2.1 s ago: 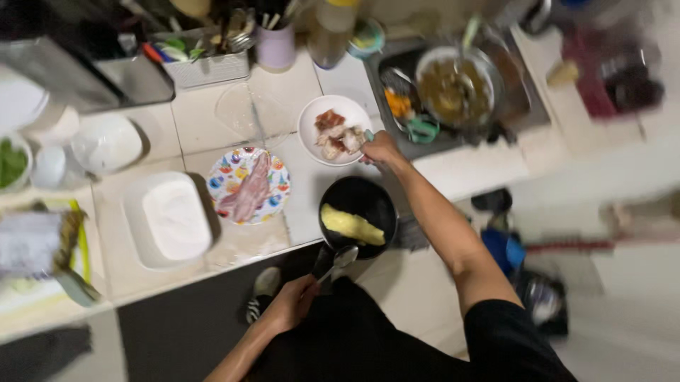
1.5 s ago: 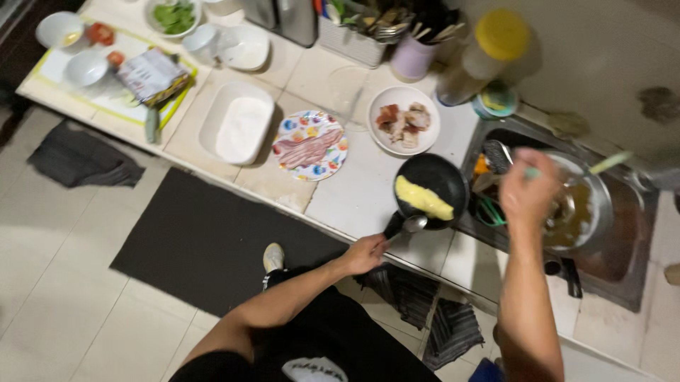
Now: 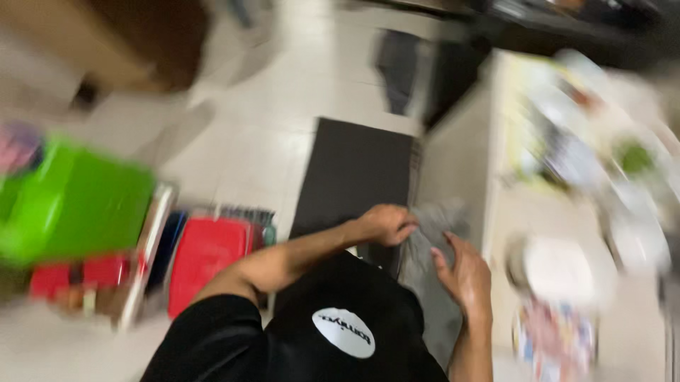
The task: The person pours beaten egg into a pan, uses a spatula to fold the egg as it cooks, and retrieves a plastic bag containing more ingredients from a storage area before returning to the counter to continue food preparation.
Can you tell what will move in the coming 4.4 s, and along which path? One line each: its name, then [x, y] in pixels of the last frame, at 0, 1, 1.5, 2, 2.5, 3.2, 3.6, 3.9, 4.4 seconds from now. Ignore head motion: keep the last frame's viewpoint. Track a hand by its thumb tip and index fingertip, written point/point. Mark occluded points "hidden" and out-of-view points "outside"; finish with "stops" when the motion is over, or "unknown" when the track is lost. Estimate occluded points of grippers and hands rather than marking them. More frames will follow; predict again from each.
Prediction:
left hand: [410, 231]/[414, 224] [46, 25]/[55, 22] outside outside outside outside outside outside outside
right hand: [435, 248]/[444, 234] outside outside outside outside outside outside outside outside

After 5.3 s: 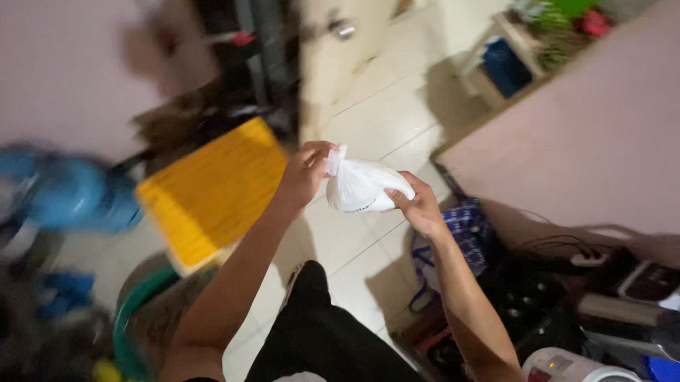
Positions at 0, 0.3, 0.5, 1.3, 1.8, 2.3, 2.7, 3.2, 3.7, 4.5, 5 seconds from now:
plastic bag of cornstarch: [363, 185] [485, 50] outside outside outside outside outside outside outside outside outside
left hand: [328, 153]/[336, 153] [472, 52]/[471, 61] outside/[504, 3] outside outside outside outside outside outside outside outside
right hand: [383, 191]/[382, 179] [466, 81]/[478, 55] [501, 10]/outside outside outside outside outside outside outside outside outside

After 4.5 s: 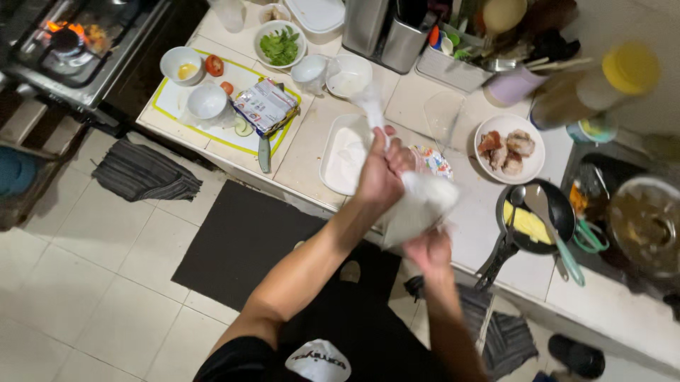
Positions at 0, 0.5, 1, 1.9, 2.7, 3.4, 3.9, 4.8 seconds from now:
plastic bag of cornstarch: [419, 204] [425, 155] [414, 154] [417, 150] [424, 130] [430, 124] [441, 123] [474, 140]
left hand: [375, 128]/[391, 133] [364, 144]/[378, 144] [360, 139]/[377, 137] [357, 144]/[392, 139] [376, 139]/[393, 134] [378, 133]/[394, 129] [376, 131]/[397, 126] [395, 134]/[414, 127]
right hand: [437, 214]/[417, 200] [419, 157]/[425, 152] [446, 133]/[426, 126] [438, 133]/[433, 124] [447, 103]/[442, 94] [463, 95]/[458, 87] [480, 97]/[474, 87] [525, 121]/[516, 115]

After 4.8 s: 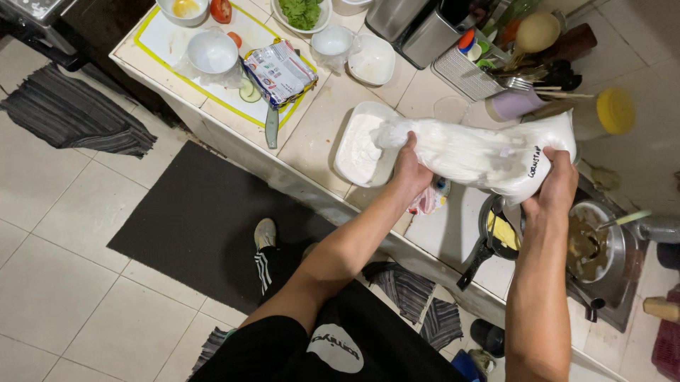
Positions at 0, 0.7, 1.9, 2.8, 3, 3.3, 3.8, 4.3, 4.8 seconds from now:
plastic bag of cornstarch: [491, 156] [476, 144] [467, 164] [434, 86] [424, 91] [435, 88] [445, 79] [453, 32] outside
left hand: [410, 133]/[429, 130] [410, 133]/[419, 131] [398, 126]/[403, 132] outside/[479, 2] [473, 1]/[468, 8] [464, 27]/[458, 28] [448, 47]/[439, 37] outside outside
right hand: [549, 150]/[538, 142] [526, 135]/[517, 124] [521, 162]/[510, 147] [443, 81]/[429, 72] [426, 77]/[422, 87] [461, 47]/[461, 38] [480, 41]/[477, 34] outside outside

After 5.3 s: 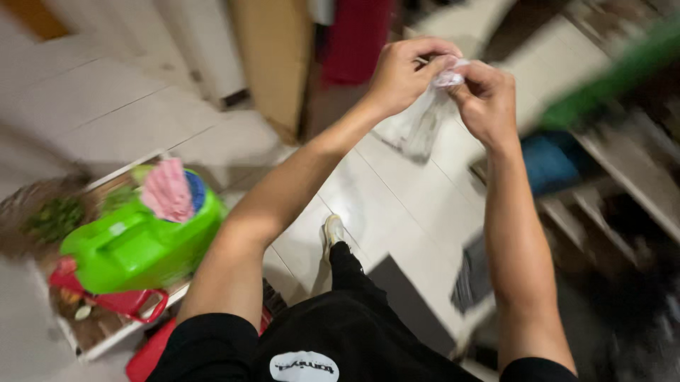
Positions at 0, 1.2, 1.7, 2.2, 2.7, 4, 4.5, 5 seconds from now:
plastic bag of cornstarch: [418, 119] outside outside outside outside outside hidden hidden
left hand: [448, 64]/[450, 49] outside outside outside outside outside outside outside
right hand: [442, 79]/[443, 74] outside outside outside outside outside outside outside

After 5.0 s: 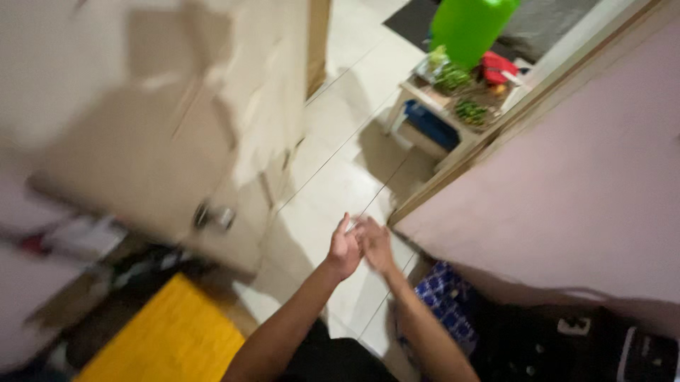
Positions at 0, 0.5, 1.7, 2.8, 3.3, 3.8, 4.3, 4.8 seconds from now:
left hand: [348, 223]/[371, 224] [381, 88]/[384, 97] outside outside outside outside outside outside
right hand: [364, 240]/[365, 222] [401, 150]/[403, 155] outside outside outside outside outside outside

